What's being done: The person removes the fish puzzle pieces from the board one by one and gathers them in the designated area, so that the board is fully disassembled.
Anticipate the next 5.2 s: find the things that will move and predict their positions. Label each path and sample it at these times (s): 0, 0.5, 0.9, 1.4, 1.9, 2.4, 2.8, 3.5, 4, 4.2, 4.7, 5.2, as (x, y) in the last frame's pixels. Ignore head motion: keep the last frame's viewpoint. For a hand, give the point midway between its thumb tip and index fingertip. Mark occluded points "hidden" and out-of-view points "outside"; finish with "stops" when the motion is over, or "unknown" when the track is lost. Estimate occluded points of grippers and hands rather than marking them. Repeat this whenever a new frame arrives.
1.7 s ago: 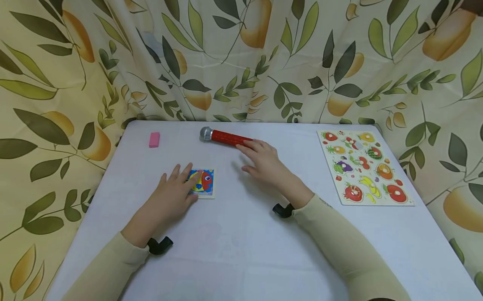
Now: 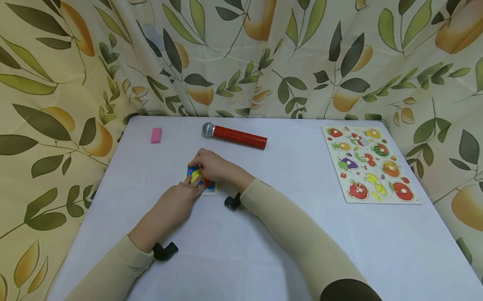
blue corner puzzle piece with yellow patch: (192, 171) (192, 171) (192, 171) (192, 171) (192, 171) (192, 171) (192, 171) (191, 168) (191, 166) (196, 162) (228, 158) (241, 161)
right hand: (204, 168) (203, 168) (201, 167) (202, 168) (202, 169) (202, 170) (203, 170) (200, 166) (201, 162) (207, 158) (237, 155) (249, 159)

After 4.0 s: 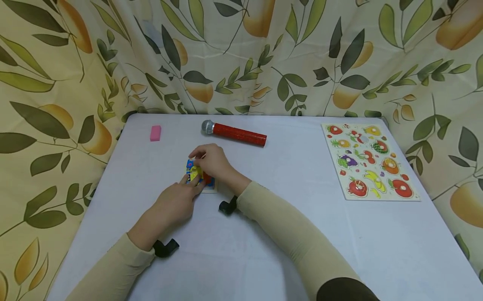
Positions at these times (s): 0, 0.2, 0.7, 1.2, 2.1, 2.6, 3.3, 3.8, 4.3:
blue corner puzzle piece with yellow patch: (191, 164) (196, 160) (228, 156) (240, 159) stops
right hand: (201, 160) (206, 156) (236, 153) (249, 156) (246, 157) (229, 154) (209, 166) stops

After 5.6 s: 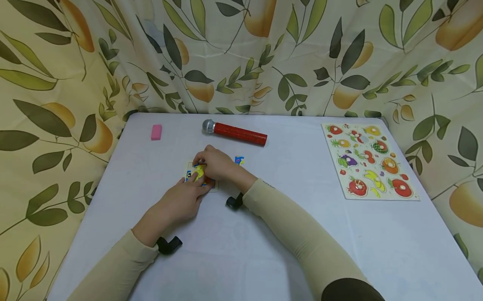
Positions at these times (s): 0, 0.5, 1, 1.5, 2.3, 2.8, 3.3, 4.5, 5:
yellow, blue and red edge puzzle piece: (201, 167) (200, 165) (201, 165) (210, 160) (257, 161) (261, 162) stops
right hand: (210, 167) (211, 164) (208, 164) (221, 158) (268, 157) (271, 158) (271, 157) (218, 170) (218, 168)

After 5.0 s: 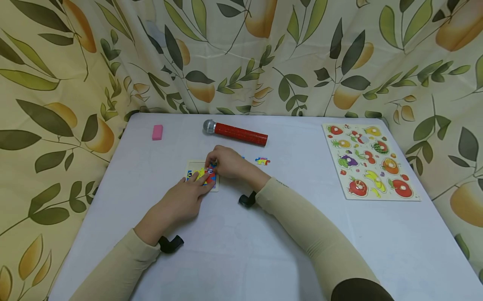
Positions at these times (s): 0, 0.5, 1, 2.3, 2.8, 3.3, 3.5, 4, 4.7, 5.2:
blue and red corner puzzle piece: (212, 166) (211, 165) (211, 164) (277, 162) (285, 163) stops
right hand: (219, 168) (218, 165) (219, 162) (287, 159) (293, 161) (292, 161) (292, 160) (278, 156) (227, 161) (205, 159)

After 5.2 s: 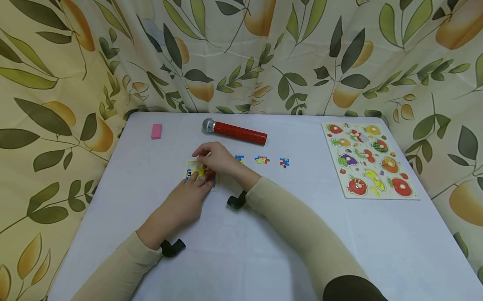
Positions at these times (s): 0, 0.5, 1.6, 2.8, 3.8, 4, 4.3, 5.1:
fish tail puzzle piece with black markings: (190, 173) (190, 173) (191, 175) (192, 169) (237, 174) stops
left hand: (216, 189) (209, 192) (212, 201) (213, 201) unknown
right hand: (204, 158) (202, 161) (201, 171) (201, 164) (245, 169) (245, 170) (246, 171) (243, 168)

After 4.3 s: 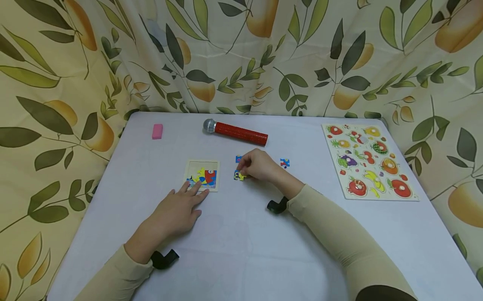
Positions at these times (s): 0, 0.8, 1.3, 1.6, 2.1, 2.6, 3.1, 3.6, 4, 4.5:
yellow fish body puzzle piece: (202, 176) (202, 176) (202, 176) (202, 176) (202, 176) (201, 174) (201, 172) (200, 172) (214, 164) (245, 164)
right hand: (247, 172) (244, 168) (216, 165) (211, 167) (211, 172) (210, 172) (210, 170) (209, 168) (225, 160) (254, 160)

